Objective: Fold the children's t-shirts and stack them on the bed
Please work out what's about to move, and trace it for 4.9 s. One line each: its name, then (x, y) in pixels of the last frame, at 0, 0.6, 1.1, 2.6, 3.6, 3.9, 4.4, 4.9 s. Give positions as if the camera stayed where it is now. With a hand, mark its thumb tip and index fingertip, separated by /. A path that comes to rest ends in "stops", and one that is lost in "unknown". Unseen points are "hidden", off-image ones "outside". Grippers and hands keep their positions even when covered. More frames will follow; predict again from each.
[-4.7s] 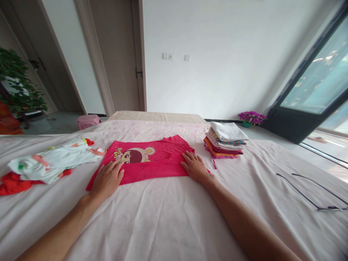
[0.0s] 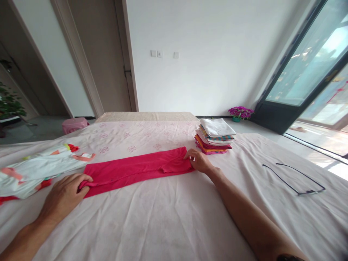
left hand: (87, 185)/(90, 182) (87, 185)/(90, 180) (83, 187)/(87, 183) (102, 168)/(104, 167) (95, 179)/(89, 169) (56, 181)/(61, 174) (64, 178)/(65, 187) (71, 183)/(71, 183)
right hand: (192, 161)/(184, 160) (188, 159)/(181, 153) (192, 162)/(184, 162) (180, 150)/(176, 149) (183, 159)/(185, 151) stops

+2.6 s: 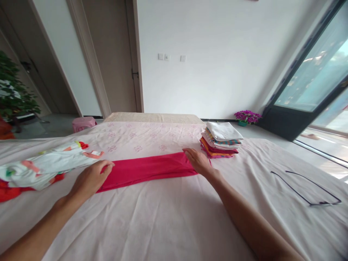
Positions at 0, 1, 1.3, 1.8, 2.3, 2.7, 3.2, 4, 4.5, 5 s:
pink cartoon t-shirt: (151, 169) (148, 169) (143, 169) (143, 169) (142, 169) (142, 170) (143, 170) (147, 168) stops
left hand: (111, 166)/(112, 166) (103, 176)/(98, 166) (69, 176)/(73, 170) (77, 174)/(76, 182) (83, 178)/(82, 179) (82, 178)/(78, 178) (88, 175)/(82, 176) (110, 185)/(109, 172) (87, 179)/(84, 181) (99, 180)/(91, 184)
right hand: (186, 153)/(182, 151) (188, 162)/(190, 153) stops

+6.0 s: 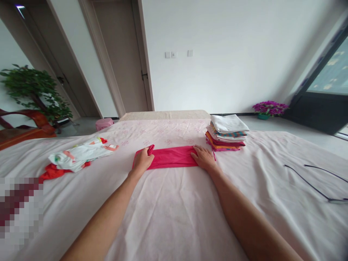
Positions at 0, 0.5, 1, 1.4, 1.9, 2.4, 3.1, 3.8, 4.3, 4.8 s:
pink cartoon t-shirt: (171, 157) (172, 157) (172, 158) (169, 158) (172, 156) (180, 157) (180, 156) (179, 156) (178, 157) (161, 156)
left hand: (151, 156)/(152, 151) (156, 152)/(156, 152) (165, 162)/(164, 154) (142, 156)/(138, 151) (148, 151)/(144, 147) unknown
right hand: (192, 153)/(193, 147) (192, 153)/(193, 147) (192, 153)/(193, 147) (194, 151)/(193, 147) (194, 152)/(193, 148) (195, 153)/(194, 148) (190, 152)/(187, 146) (194, 153)/(188, 149) (203, 151)/(198, 146) (170, 159)/(167, 155)

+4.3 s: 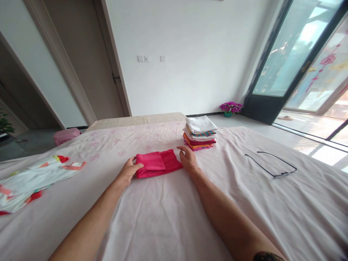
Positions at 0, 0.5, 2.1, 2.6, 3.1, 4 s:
pink cartoon t-shirt: (158, 163) (139, 166) (164, 162) (159, 164) stops
left hand: (145, 164)/(139, 157) (127, 163)/(120, 152) (167, 168)/(165, 158) (157, 173)/(159, 163) (151, 178)/(157, 166) (152, 179)/(157, 171)
right hand: (182, 153)/(176, 148) (148, 168)/(145, 163) unknown

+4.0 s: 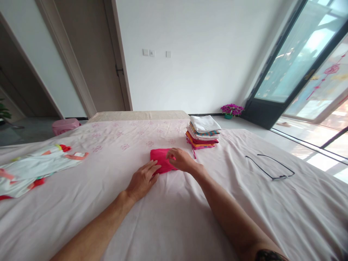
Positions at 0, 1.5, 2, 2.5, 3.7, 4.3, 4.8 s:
pink cartoon t-shirt: (163, 159) (163, 159) (163, 161) (162, 160) (178, 137) (207, 117) (205, 120)
left hand: (156, 174)/(161, 166) (156, 168)/(155, 157) (155, 169)/(154, 159) (154, 169)/(154, 159) (146, 163)/(147, 157) (148, 165)/(151, 160) (149, 166)/(152, 160)
right hand: (171, 160)/(166, 160) (175, 153)/(178, 147) (165, 156)/(172, 159) (165, 158)/(167, 158) (182, 135)/(181, 134) (208, 116)/(206, 116) unknown

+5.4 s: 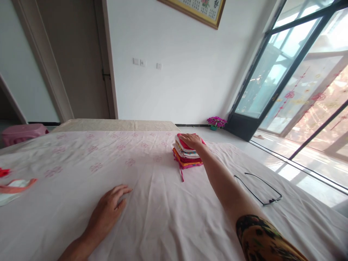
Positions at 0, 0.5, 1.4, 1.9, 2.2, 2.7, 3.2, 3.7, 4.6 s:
white t-shirt with coral trim: (12, 190) (12, 190) (12, 190) (12, 190) (12, 190) (12, 190) (12, 190) (12, 190) (95, 192)
left hand: (124, 199)/(131, 191) (124, 200)/(132, 193) (122, 200)/(132, 194) (125, 202)/(133, 191) (116, 214)/(123, 196) (33, 228)/(39, 207) (23, 230)/(33, 212) outside (74, 200)/(83, 187)
right hand: (182, 136)/(180, 136) (183, 141)/(180, 136) (185, 139)/(183, 136) (153, 166)/(154, 157) (150, 195)/(152, 180) (154, 193)/(154, 182) stops

